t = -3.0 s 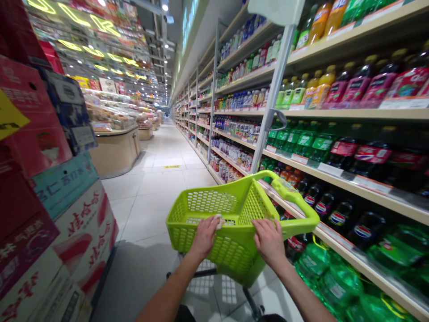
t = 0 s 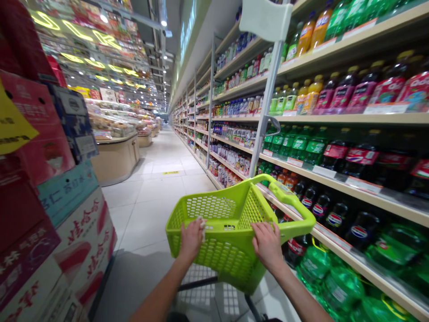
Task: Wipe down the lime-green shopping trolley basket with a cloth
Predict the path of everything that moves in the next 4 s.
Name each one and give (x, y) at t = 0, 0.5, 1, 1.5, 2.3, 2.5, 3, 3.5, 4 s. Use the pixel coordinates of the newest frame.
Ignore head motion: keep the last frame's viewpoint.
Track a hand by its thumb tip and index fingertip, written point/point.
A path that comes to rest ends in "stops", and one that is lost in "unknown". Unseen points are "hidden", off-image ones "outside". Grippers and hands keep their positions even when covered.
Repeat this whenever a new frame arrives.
lime-green shopping trolley: (228, 233) (228, 233) (228, 233) (227, 226) stops
white patterned cloth: (202, 227) (213, 229) (201, 227) (208, 227) (272, 215) (300, 206) (291, 207) (283, 206) (241, 233)
left hand: (200, 229)/(205, 222) (210, 231)/(216, 224) (198, 226)/(202, 220) (199, 254)/(204, 227) (204, 252)/(209, 227) (206, 250)/(210, 227) (208, 249)/(211, 226) (205, 247)/(209, 225) (237, 227)/(237, 220)
right hand: (256, 235)/(250, 224) (256, 235)/(250, 224) (255, 236)/(249, 224) (208, 235)/(204, 226) (276, 222)/(268, 214) (302, 217)/(294, 207) (292, 216)/(284, 206) (285, 214)/(278, 205) (248, 225)/(242, 219)

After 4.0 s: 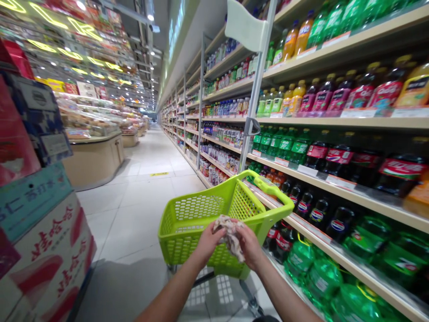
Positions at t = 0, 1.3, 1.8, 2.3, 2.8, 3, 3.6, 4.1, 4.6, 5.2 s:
white patterned cloth: (230, 234) (212, 236) (227, 230) (222, 237) (259, 217) (249, 221) (253, 220) (238, 225) (223, 225) (207, 238)
left hand: (226, 229)/(226, 222) (183, 209)/(186, 211) (227, 239)/(229, 229) (213, 234)/(213, 231) (193, 247)/(196, 229) (188, 248)/(195, 228) (190, 250)/(195, 229) (192, 249)/(193, 228) (176, 237)/(174, 244) (195, 250)/(192, 254)
right hand: (236, 227)/(231, 221) (237, 237)/(236, 232) (228, 227)/(227, 225) (232, 223)/(229, 221) (236, 225)/(237, 219) (251, 227)/(243, 214) (261, 223)/(250, 216) (238, 237)/(232, 221) (222, 229)/(216, 220) (215, 244)/(207, 231)

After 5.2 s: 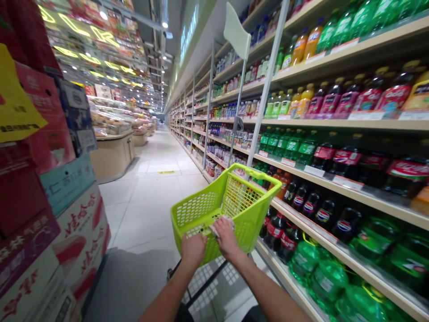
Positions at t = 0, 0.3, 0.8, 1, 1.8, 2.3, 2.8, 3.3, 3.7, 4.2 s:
lime-green shopping trolley: (220, 216) (222, 216) (224, 214) (226, 214) (230, 219) (227, 216) stops
white patterned cloth: (217, 228) (228, 230) (238, 239) (243, 250) (218, 276) (222, 255) (247, 246) (247, 241) (247, 243) (241, 241)
left hand: (206, 236)/(202, 241) (199, 256)/(205, 235) (213, 261)/(219, 237) (209, 255)/(219, 235) (201, 247)/(212, 236) (201, 246)/(210, 233) (208, 253)/(218, 237) (208, 256)/(218, 239) (200, 250)/(210, 235) (201, 251)/(211, 234)
right hand: (224, 235)/(216, 222) (227, 243)/(225, 225) (237, 251)/(238, 238) (242, 258)/(242, 243) (221, 279)/(212, 266) (227, 270)/(221, 258) (251, 268)/(246, 249) (247, 254)/(241, 237) (250, 249)/(243, 235) (243, 250)/(237, 237)

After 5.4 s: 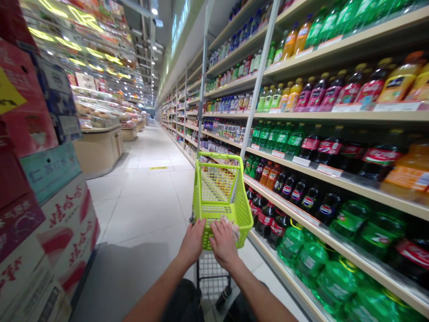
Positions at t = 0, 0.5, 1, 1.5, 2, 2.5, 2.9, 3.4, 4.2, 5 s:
lime-green shopping trolley: (221, 201) (220, 201) (220, 202) (219, 202) (219, 201) (220, 201) (220, 201) (220, 200) (220, 201) (208, 203)
white patterned cloth: (229, 228) (241, 223) (244, 223) (241, 224) (240, 225) (235, 225) (216, 225) (220, 225) (239, 224) (251, 224)
left hand: (197, 236)/(206, 221) (201, 235)/(209, 224) (201, 233)/(208, 223) (195, 236)/(204, 223) (195, 237)/(205, 223) (198, 236)/(207, 223) (197, 237)/(207, 222) (197, 237)/(206, 222) (202, 230)/(209, 222) (206, 231)/(216, 213)
right hand: (215, 235)/(212, 224) (242, 228)/(235, 220) (246, 228)/(239, 220) (242, 229)/(234, 221) (241, 230)/(233, 221) (240, 230)/(232, 220) (220, 233)/(211, 224) (224, 235)/(216, 224) (241, 233)/(235, 221) (248, 233)/(243, 225)

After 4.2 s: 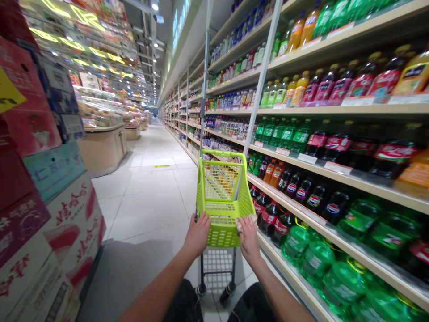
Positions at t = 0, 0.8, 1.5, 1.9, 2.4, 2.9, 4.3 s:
lime-green shopping trolley: (224, 199) (211, 201) (198, 210) (200, 211) (207, 212) (205, 211) (205, 208)
white patterned cloth: (243, 223) (255, 223) (240, 216) (243, 211) (192, 203) (214, 206) (228, 210)
left hand: (205, 229)/(212, 221) (209, 230)/(219, 212) (184, 222)/(192, 202) (158, 203)/(154, 183) (161, 209)/(165, 188) (177, 214)/(188, 197) (199, 224)/(205, 203)
right hand: (246, 232)/(239, 220) (252, 232)/(247, 224) (242, 223)/(237, 215) (242, 218)/(237, 210) (198, 210)/(193, 197) (217, 212)/(212, 202) (227, 221)/(222, 206)

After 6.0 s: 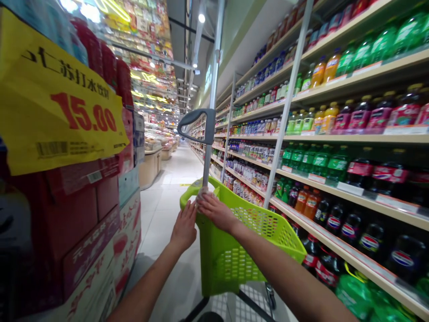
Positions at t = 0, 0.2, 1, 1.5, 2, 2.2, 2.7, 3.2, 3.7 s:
lime-green shopping trolley: (235, 239) (235, 238) (240, 236) (241, 233) (239, 231) (238, 228) stops
white patterned cloth: (202, 196) (206, 172) (232, 249) (254, 254) (264, 258) (275, 233) (286, 246) (297, 263) (287, 262)
left hand: (188, 226)/(197, 206) (188, 226)/(198, 207) (211, 237)/(220, 218) (227, 238)/(236, 225) (239, 243)/(246, 229) (246, 243)/(251, 229) (256, 249)/(261, 236) stops
right hand: (204, 211)/(196, 206) (204, 189)/(197, 184) (228, 258)/(221, 254) (254, 265)/(243, 256) (270, 268)/(259, 256) (275, 253)/(266, 240) (287, 263)/(276, 249) (298, 272)/(289, 259) (294, 269)/(284, 256)

